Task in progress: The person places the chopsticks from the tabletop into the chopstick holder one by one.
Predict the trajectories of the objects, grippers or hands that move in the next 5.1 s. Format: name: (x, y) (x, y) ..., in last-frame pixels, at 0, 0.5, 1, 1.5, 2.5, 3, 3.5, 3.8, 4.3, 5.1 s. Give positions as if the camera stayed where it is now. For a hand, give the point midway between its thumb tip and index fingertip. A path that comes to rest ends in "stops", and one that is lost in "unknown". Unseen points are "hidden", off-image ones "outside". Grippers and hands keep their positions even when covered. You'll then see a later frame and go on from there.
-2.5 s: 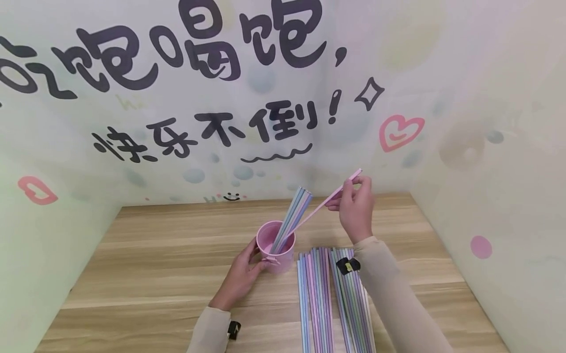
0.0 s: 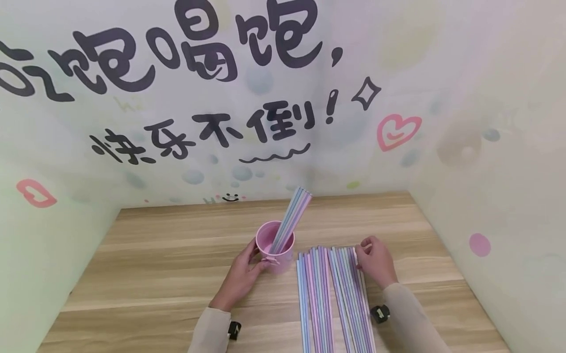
cream chopstick: (367, 302) (367, 302) (368, 303) (369, 302) (344, 246) (329, 213) (315, 203) (307, 212) (296, 224) hidden
right hand: (357, 246) (361, 262) (361, 266) (361, 267) (354, 212) (347, 186) (332, 180) (320, 190) (302, 206) (316, 217)

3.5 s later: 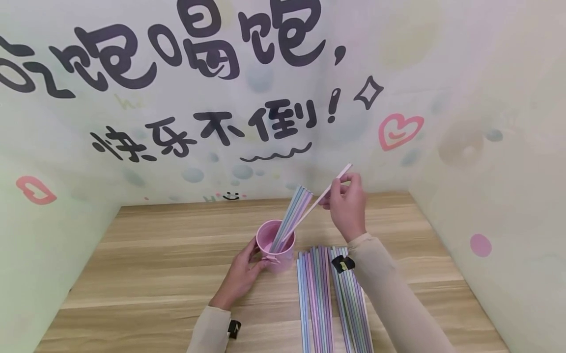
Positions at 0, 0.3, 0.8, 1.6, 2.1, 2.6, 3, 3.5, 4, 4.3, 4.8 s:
cream chopstick: (317, 202) (309, 211) (297, 223) hidden hidden hidden hidden hidden hidden hidden hidden
cream chopstick: hidden hidden hidden hidden hidden (365, 303) (366, 300) (369, 301) (363, 282) (350, 257) (332, 211)
right hand: (334, 180) (322, 190) (303, 205) (318, 217) (345, 235) (355, 258) (358, 260) (361, 265) (362, 245) (357, 221) (351, 183)

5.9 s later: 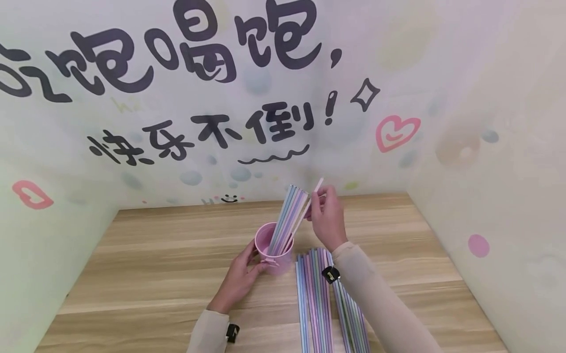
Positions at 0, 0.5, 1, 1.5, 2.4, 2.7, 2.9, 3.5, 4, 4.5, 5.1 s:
cream chopstick: (302, 216) (296, 223) (293, 228) hidden hidden hidden hidden hidden hidden hidden hidden
purple chopstick: hidden hidden hidden hidden (362, 305) (362, 305) (362, 304) (363, 299) (348, 260) (338, 213) (315, 201)
right hand: (311, 194) (300, 207) (298, 208) (328, 218) (354, 261) (354, 264) (354, 267) (356, 258) (352, 227) (348, 187) (329, 177)

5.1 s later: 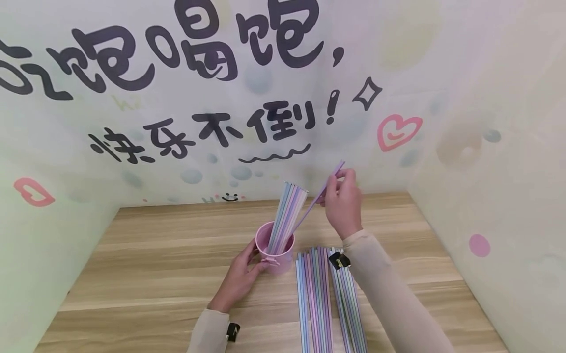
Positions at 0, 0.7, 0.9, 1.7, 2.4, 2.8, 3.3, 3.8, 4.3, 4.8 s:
purple chopstick: (316, 200) (297, 222) (295, 224) (294, 224) hidden hidden hidden hidden hidden hidden
purple chopstick: hidden hidden hidden hidden (358, 302) (358, 302) (361, 303) (360, 291) (348, 250) (331, 213)
right hand: (330, 176) (304, 201) (301, 204) (321, 221) (347, 250) (350, 259) (350, 265) (353, 249) (354, 219) (357, 188)

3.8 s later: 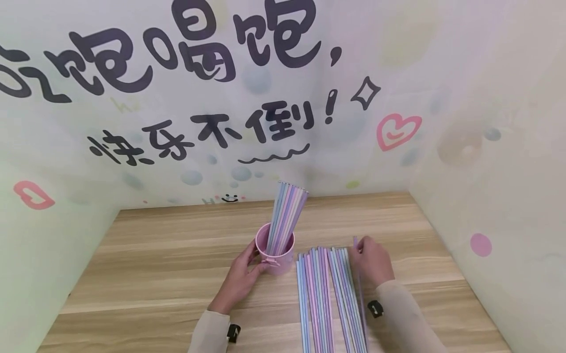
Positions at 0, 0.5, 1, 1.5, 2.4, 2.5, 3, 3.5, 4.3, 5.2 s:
purple chopstick: (361, 291) (348, 250) (331, 213) (309, 215) (296, 225) (295, 225) (296, 225) hidden hidden hidden
pale green chopstick: hidden hidden hidden hidden hidden hidden hidden (355, 302) (360, 303) (339, 255)
right hand: (353, 249) (354, 219) (356, 188) (331, 190) (302, 206) (301, 206) (315, 215) (341, 245) (351, 270) (346, 223)

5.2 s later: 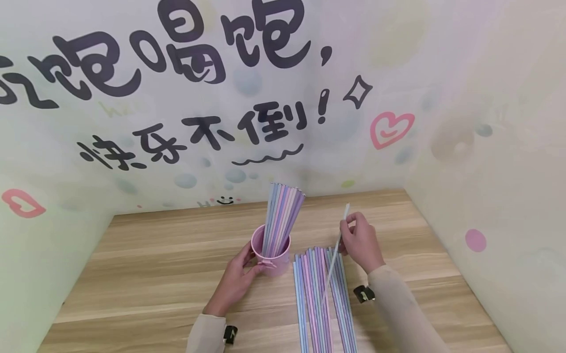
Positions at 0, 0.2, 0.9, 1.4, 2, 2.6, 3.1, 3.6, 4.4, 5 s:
pale green chopstick: (335, 255) (331, 234) (321, 198) (299, 214) (290, 225) (291, 223) hidden hidden hidden hidden
pale blue-green chopstick: hidden hidden hidden hidden hidden hidden (350, 303) (352, 303) (346, 264) (327, 209)
right hand: (341, 222) (341, 206) (339, 178) (309, 196) (293, 212) (324, 227) (340, 250) (343, 264) (354, 225) (349, 181)

